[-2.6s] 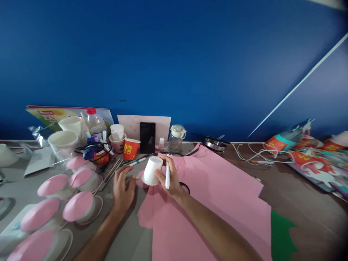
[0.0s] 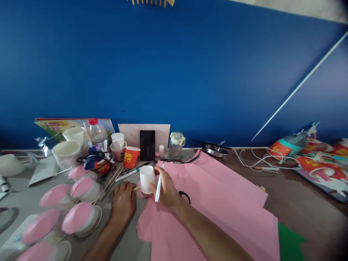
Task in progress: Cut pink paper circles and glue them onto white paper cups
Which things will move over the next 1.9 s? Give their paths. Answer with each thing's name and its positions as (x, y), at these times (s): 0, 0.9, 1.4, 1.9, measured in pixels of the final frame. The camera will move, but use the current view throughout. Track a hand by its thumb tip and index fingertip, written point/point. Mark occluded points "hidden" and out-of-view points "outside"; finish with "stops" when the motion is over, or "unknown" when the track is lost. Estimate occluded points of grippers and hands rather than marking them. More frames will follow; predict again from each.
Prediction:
white marker with teal band: (159, 186) (163, 183) (166, 182) (164, 184)
small yellowish marker cap: (136, 188) (140, 187) (142, 189) (145, 192)
left hand: (133, 189)/(135, 186) (138, 190)/(141, 187) (140, 190)/(144, 187) (142, 194)/(147, 190)

